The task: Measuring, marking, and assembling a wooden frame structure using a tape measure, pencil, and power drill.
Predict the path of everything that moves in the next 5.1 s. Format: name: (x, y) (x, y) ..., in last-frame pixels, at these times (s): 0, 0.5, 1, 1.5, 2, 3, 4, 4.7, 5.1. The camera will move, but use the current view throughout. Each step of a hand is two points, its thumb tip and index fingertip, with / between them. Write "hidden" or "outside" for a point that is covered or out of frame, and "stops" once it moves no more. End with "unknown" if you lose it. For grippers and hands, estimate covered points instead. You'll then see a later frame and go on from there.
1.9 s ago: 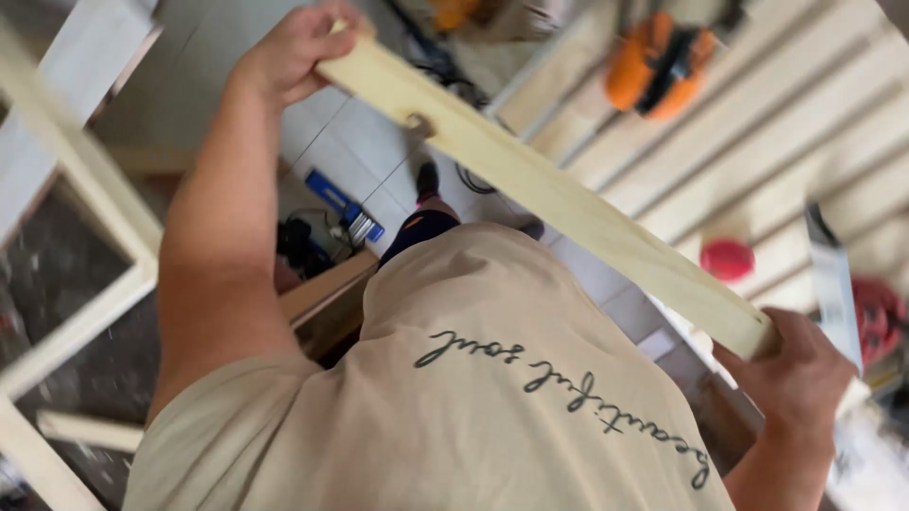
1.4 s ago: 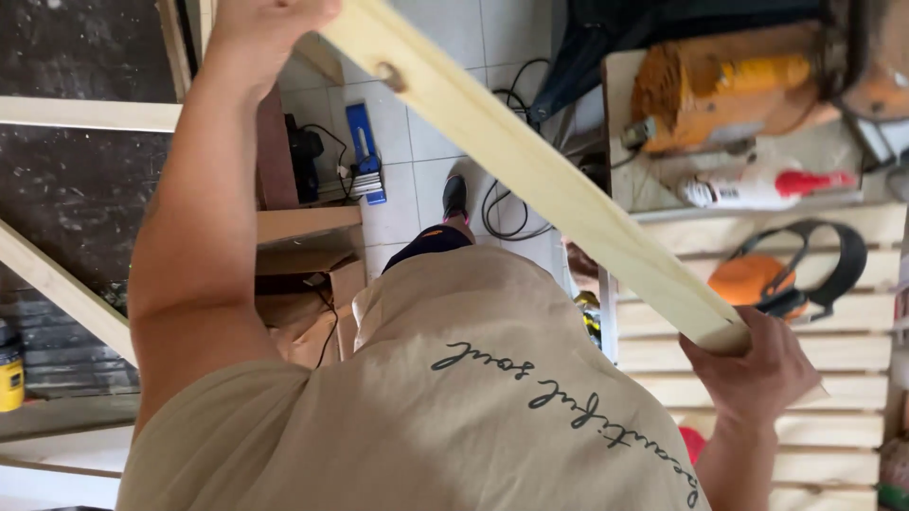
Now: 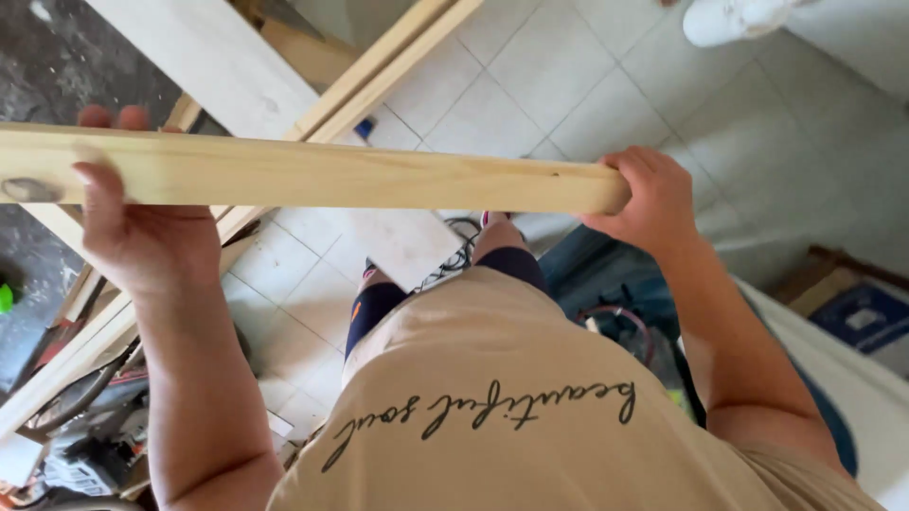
light wooden plank with a dark knot: (277, 173) (243, 86) outside outside outside outside outside outside outside
left hand: (84, 158)/(87, 114) (331, 101)/(294, 68) outside outside outside outside outside outside outside
right hand: (584, 203)/(603, 167) (568, 139)/(590, 81) outside outside outside outside outside outside outside

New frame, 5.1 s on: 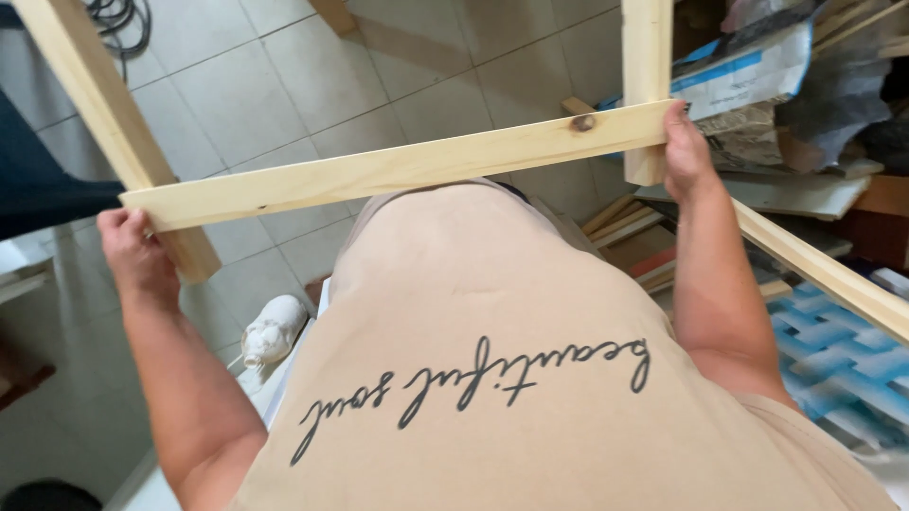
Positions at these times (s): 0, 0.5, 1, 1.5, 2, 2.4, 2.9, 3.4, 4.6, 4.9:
light wooden plank with a dark knot: (405, 168) (394, 143) (382, 101) (384, 95) (381, 96) (380, 96) (390, 105) (384, 103) (397, 92) (401, 93)
left hand: (139, 208)/(138, 212) (120, 202)/(106, 180) (106, 156)/(88, 140) (108, 148)/(113, 130) (114, 148)/(110, 126) (110, 148)/(104, 122) (131, 163)/(111, 135) (104, 150)/(92, 129) (76, 122)/(68, 110) (78, 125)/(79, 124)
right hand: (682, 99)/(646, 104) (679, 53)/(658, 47) (678, 12)/(643, 20) (675, 3)/outside (679, 0)/(638, 10) outside/(642, 8) (657, 30)/(654, 25) (664, 35)/(657, 22) (656, 39)/(651, 27) (658, 45)/(654, 31)

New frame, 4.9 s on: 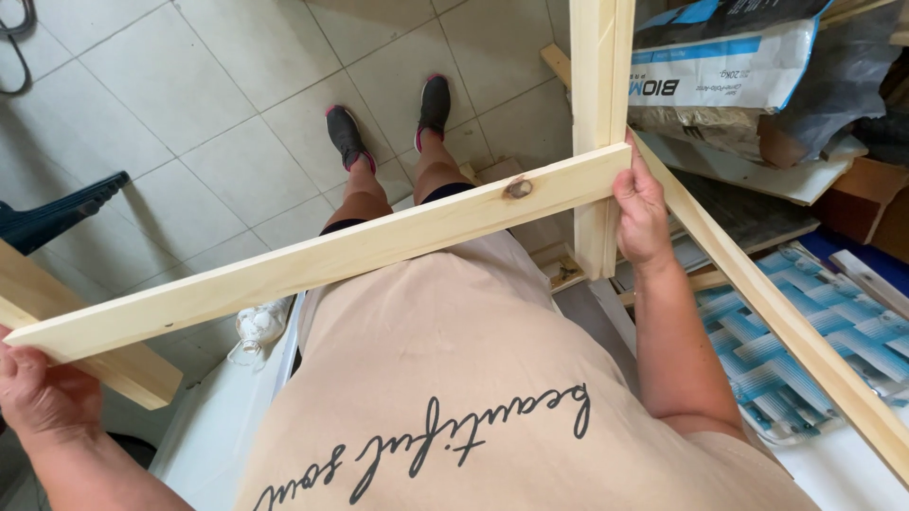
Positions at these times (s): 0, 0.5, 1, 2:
light wooden plank with a dark knot: (348, 253) (380, 231) (345, 233) (331, 240)
left hand: (22, 348)/(18, 317) (95, 329)/(97, 306) (54, 330)/(25, 290) (91, 337)/(42, 298)
right hand: (622, 168)/(623, 131) (635, 170)/(634, 160) (638, 125)/(625, 97) (643, 141)/(633, 122)

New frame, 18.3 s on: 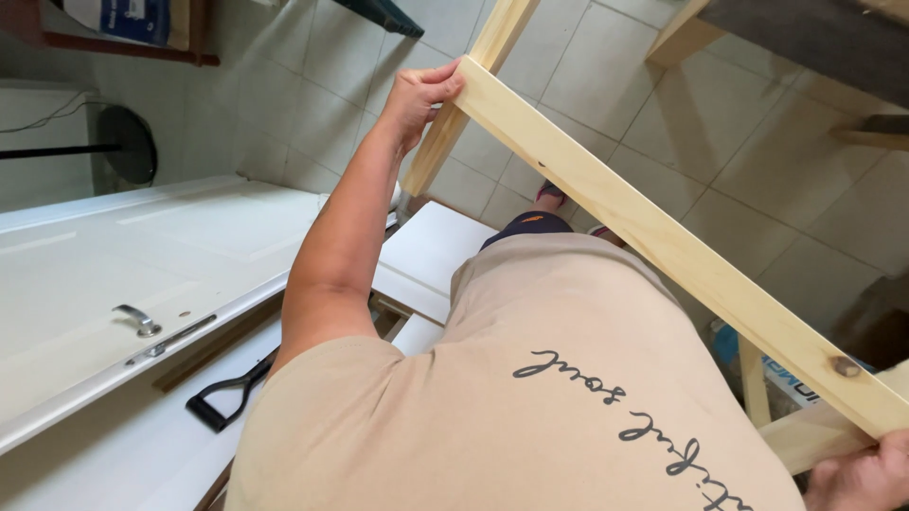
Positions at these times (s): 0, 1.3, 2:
left hand: (464, 78)/(465, 64) (451, 71)/(455, 51) (448, 76)/(448, 54)
right hand: (892, 422)/(892, 393) (876, 401)/(881, 410) (867, 398)/(883, 409)

